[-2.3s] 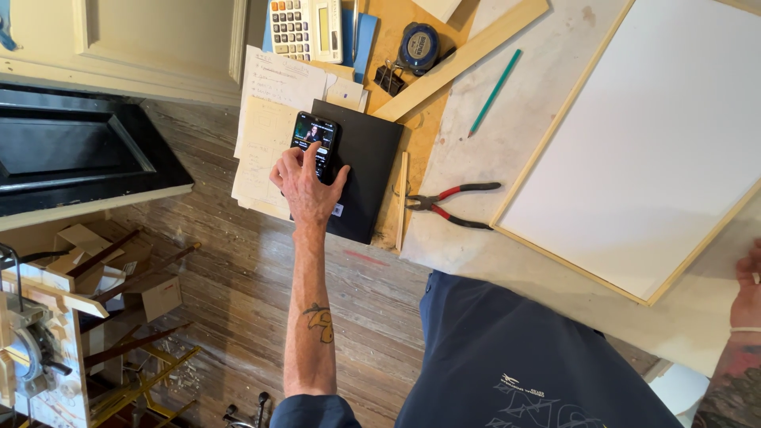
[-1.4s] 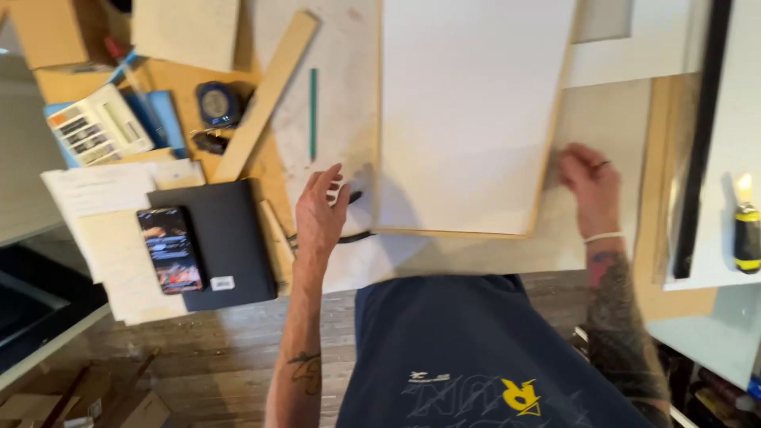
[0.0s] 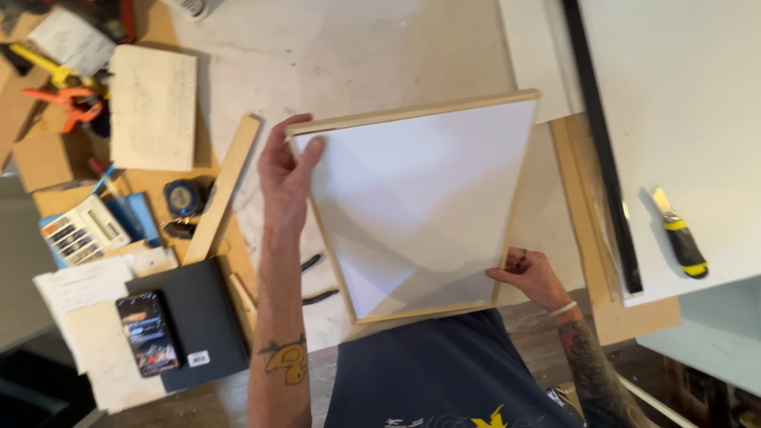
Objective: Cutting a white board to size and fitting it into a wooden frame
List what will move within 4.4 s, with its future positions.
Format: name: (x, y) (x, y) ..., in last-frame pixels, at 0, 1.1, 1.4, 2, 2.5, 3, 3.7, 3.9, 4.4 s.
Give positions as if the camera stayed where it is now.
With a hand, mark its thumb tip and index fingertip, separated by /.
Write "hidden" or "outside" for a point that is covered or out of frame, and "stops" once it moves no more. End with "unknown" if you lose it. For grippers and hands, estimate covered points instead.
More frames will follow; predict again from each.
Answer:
light wooden frame: (419, 214) (420, 219) (427, 213) (428, 214) (437, 217) (423, 219) (423, 218) (421, 210) (346, 126)
small white rectangular board: (419, 214) (420, 218) (427, 213) (429, 213) (438, 217) (422, 219) (436, 240) (485, 229) (660, 135)
left hand: (319, 142)/(305, 122) (333, 142)/(318, 117) (334, 143)/(314, 110) (332, 142)/(322, 117) (337, 151)/(327, 133) (321, 144)/(319, 125) (332, 202)/(333, 178) (334, 188)/(341, 171) (254, 113)/(263, 109)
right hand: (486, 273)/(491, 262) (513, 118)/(517, 90) (516, 116)/(521, 86) (518, 112)/(522, 85) (541, 115)/(546, 96) (516, 137)/(552, 92) (547, 163)/(563, 144) (639, 161)/(645, 145) outside

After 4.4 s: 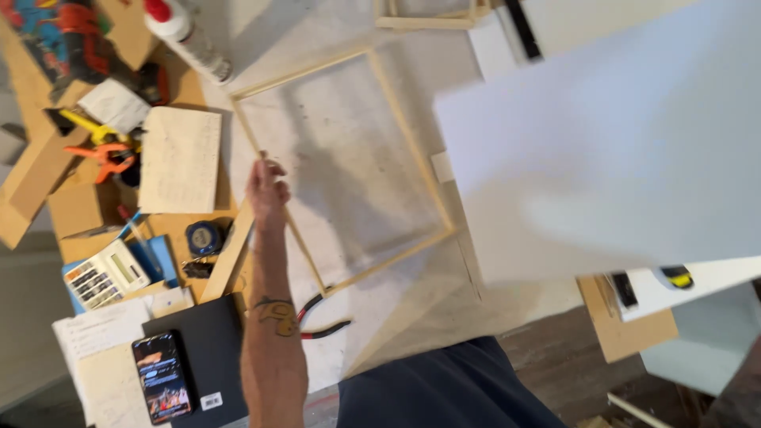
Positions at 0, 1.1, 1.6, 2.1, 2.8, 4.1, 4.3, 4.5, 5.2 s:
light wooden frame: (345, 169) (372, 180) stops
small white rectangular board: (618, 160) (493, 246) (492, 250) (492, 250) (492, 250) (492, 250) (484, 243) (472, 244) (484, 251)
yellow and black utility knife: (677, 276) (677, 276) (669, 258) outside outside (670, 280) (616, 269) (622, 262) (623, 251)
long black straightedge: (523, 30) (590, 150) (591, 175) (591, 175) (591, 175) (591, 175) (625, 189) (624, 187) (618, 203)
left hand: (264, 159)/(272, 155) (568, 336)/(566, 304) (607, 390)/(584, 364) outside outside/(488, 414) (577, 307)/(575, 266) (532, 302)/(559, 266) (526, 307)/(546, 285) (512, 320)/(546, 278)
right hand: (752, 236)/(760, 230) (627, 272)/(628, 254) (665, 261)/(654, 255) outside outside (658, 307)/(661, 287) (613, 295)/(625, 264) (615, 290)/(628, 254) (613, 280)/(634, 248)

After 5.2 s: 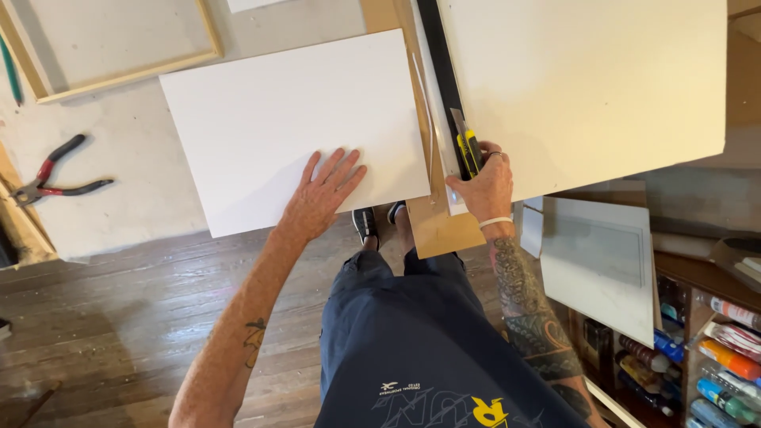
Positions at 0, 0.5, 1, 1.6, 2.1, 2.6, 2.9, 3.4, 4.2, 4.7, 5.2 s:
small white rectangular board: (302, 131) (298, 127) (298, 122) (298, 122) (298, 122) (298, 122) (298, 122) (298, 122) (298, 122) (297, 125) (291, 142)
yellow and black utility knife: (468, 151) (443, 166) (418, 157) (417, 153) (451, 149) (417, 111) (420, 110) (432, 192) (427, 188) (408, 157) (458, 143)
long black straightedge: (446, 77) (416, 79) (406, 77) (404, 75) (401, 82) (401, 82) (401, 82) (400, 73) (392, 64) (385, 44) (409, 46)
thin white offcut strip: (424, 113) (424, 113) (424, 113) (424, 113) (424, 113) (418, 93) (444, 95) (497, 97) stops
left hand: (331, 216)/(364, 170) (344, 214)/(368, 162) (376, 151)/(384, 109) (373, 80)/(351, 42) (420, 201)/(421, 140) (413, 188)/(405, 137) (413, 189)/(399, 141) (381, 50)/(349, 16) outside (335, 107)/(310, 46) (333, 100)/(327, 56)
right hand: (450, 183)/(481, 149) (424, 190)/(446, 162) (410, 176)/(425, 137) (412, 167)/(427, 132) (437, 159)/(451, 146) (420, 126)/(429, 116) (418, 126)/(433, 125) (425, 196)/(428, 157) (429, 198)/(423, 163) (391, 185)/(419, 158) (428, 181)/(454, 151)

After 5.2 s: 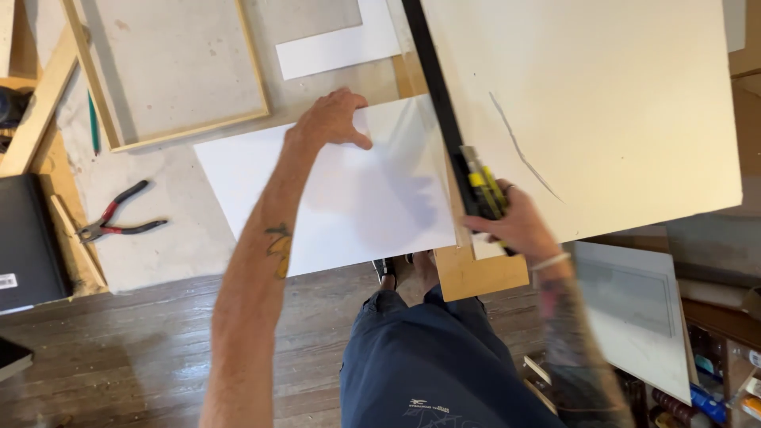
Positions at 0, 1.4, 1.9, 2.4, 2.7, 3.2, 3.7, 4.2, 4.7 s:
small white rectangular board: (333, 188) (352, 180) (353, 167) stops
yellow and black utility knife: (485, 190) (466, 219) (458, 223) (457, 230) (455, 232) (449, 237) (454, 233) (452, 228) (460, 225)
long black straightedge: (442, 107) (429, 126) (425, 132) (429, 138) (420, 89) (409, 75) (424, 121) (428, 133) (432, 156)
left hand: (368, 149)/(364, 112) (411, 245)/(412, 208) (435, 247)/(423, 186) (433, 241)/(434, 179) (415, 115)/(380, 76) (427, 108)/(385, 80) (367, 265)/(360, 209) (327, 269)/(339, 217) (424, 245)/(418, 200)
right hand: (458, 225)/(481, 197) (446, 248)/(463, 206) (446, 239)/(461, 205) (449, 238)/(461, 215) (444, 241)/(457, 203) (439, 244)/(451, 215) (446, 243)/(452, 211) (446, 243)/(454, 227) (448, 237)/(465, 223)

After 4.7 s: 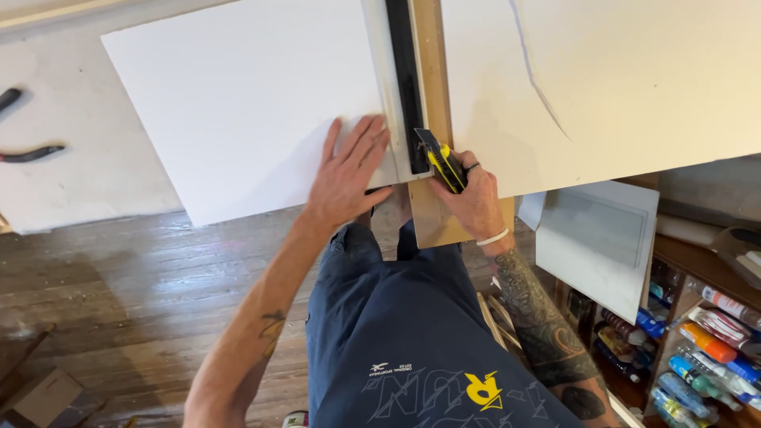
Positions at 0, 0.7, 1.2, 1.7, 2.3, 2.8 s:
yellow and black utility knife: (444, 164) (447, 160) (445, 164) (487, 133) (453, 166) (452, 169)
left hand: (398, 188)/(393, 134) (406, 176)/(404, 132) (406, 175)/(403, 132) (384, 192)/(364, 132) (245, 220)/(194, 174) (242, 220)/(196, 173)
right hand: (427, 179)/(450, 162) (435, 176)/(456, 161) (431, 176)/(449, 159) (452, 162)/(474, 142) (435, 184)/(458, 168) (436, 185)/(458, 169)

